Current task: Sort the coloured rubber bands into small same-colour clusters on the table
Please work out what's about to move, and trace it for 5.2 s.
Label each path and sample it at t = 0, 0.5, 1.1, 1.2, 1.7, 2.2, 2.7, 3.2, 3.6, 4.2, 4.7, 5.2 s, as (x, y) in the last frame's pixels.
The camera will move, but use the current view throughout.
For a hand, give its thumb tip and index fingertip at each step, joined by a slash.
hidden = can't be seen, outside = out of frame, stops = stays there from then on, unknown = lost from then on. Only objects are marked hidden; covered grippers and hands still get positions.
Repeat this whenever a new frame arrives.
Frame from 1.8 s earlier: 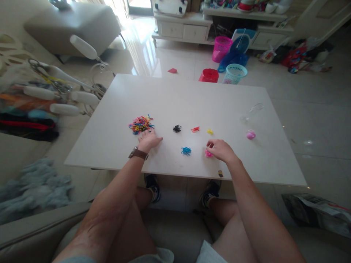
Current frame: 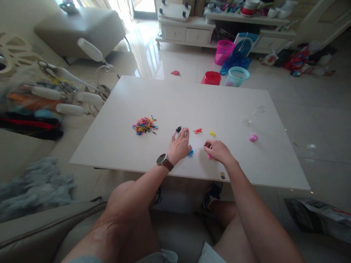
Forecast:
red rubber band: (185, 130) (200, 130) (199, 131) (199, 130) (207, 137) (200, 132) hidden hidden hidden hidden hidden hidden
yellow rubber band: hidden hidden hidden hidden (209, 137) (216, 134) (214, 131) hidden hidden hidden hidden hidden
left hand: (189, 145)/(190, 131) (205, 138)/(204, 132) (197, 129)/(196, 127) (198, 130)/(198, 128) (211, 138)/(209, 137) (203, 134)/(201, 134) (179, 141)/(182, 139) (140, 133)/(140, 131) (142, 132)/(140, 130) (145, 132)/(145, 128) (147, 132)/(147, 128) (143, 130)/(141, 125)
right hand: (206, 147)/(205, 150) (210, 148)/(209, 150) (210, 148)/(209, 151) (209, 147)/(208, 150) (211, 137)/(209, 137) (215, 133)/(216, 135) (214, 130)/(215, 130) (198, 145)/(196, 145) (201, 143)/(199, 145) stops

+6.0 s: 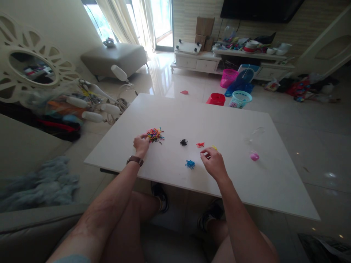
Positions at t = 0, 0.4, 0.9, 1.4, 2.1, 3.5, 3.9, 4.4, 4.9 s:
yellow rubber band: (148, 136) (149, 135) (160, 134) (187, 145) (188, 147) hidden hidden hidden hidden
black rubber band: (161, 142) (161, 142) (161, 142) (161, 142) (161, 142) (161, 142) (161, 142) (163, 142) (171, 140)
left hand: (148, 138)/(148, 136) (148, 137)/(148, 136) (160, 136)/(161, 136) (187, 147)/(188, 147) (188, 146)/(189, 147) (180, 148)/(180, 144) (174, 150)/(166, 147) (173, 149)/(167, 145) (178, 149)/(175, 144)
right hand: (202, 154)/(200, 156) (202, 154)/(201, 156) (199, 155)/(198, 157) (193, 159)/(189, 152) (190, 158)/(186, 148) (204, 153)/(205, 149) (201, 155)/(201, 151) stops

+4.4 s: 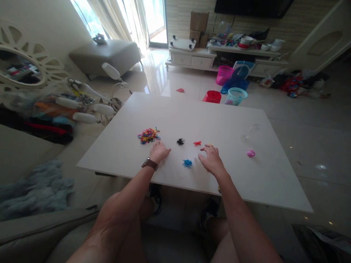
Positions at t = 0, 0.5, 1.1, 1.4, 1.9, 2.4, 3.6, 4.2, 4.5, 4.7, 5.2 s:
black rubber band: (160, 142) (167, 140) (169, 138) hidden hidden hidden hidden hidden hidden hidden hidden
pink rubber band: hidden hidden hidden hidden hidden hidden (194, 147) (197, 147) (199, 147) (201, 148) (212, 162)
left hand: (169, 149)/(163, 145) (175, 148)/(172, 144) (176, 146)/(170, 139) (167, 147)/(161, 141) (163, 145)/(162, 141) (162, 147)/(163, 143) (195, 146)/(194, 146) (198, 147)/(197, 147) (199, 148)/(196, 148) (200, 148)/(195, 149) (194, 143)/(189, 143)
right hand: (200, 155)/(200, 151) (199, 155)/(198, 151) (198, 156)/(197, 153) (197, 156)/(197, 153) (197, 157)/(196, 153) (197, 157)/(196, 154) (193, 149)/(193, 150) (197, 149)/(196, 150) (200, 149)/(199, 151) (204, 149)/(203, 151) (213, 164)/(213, 164)

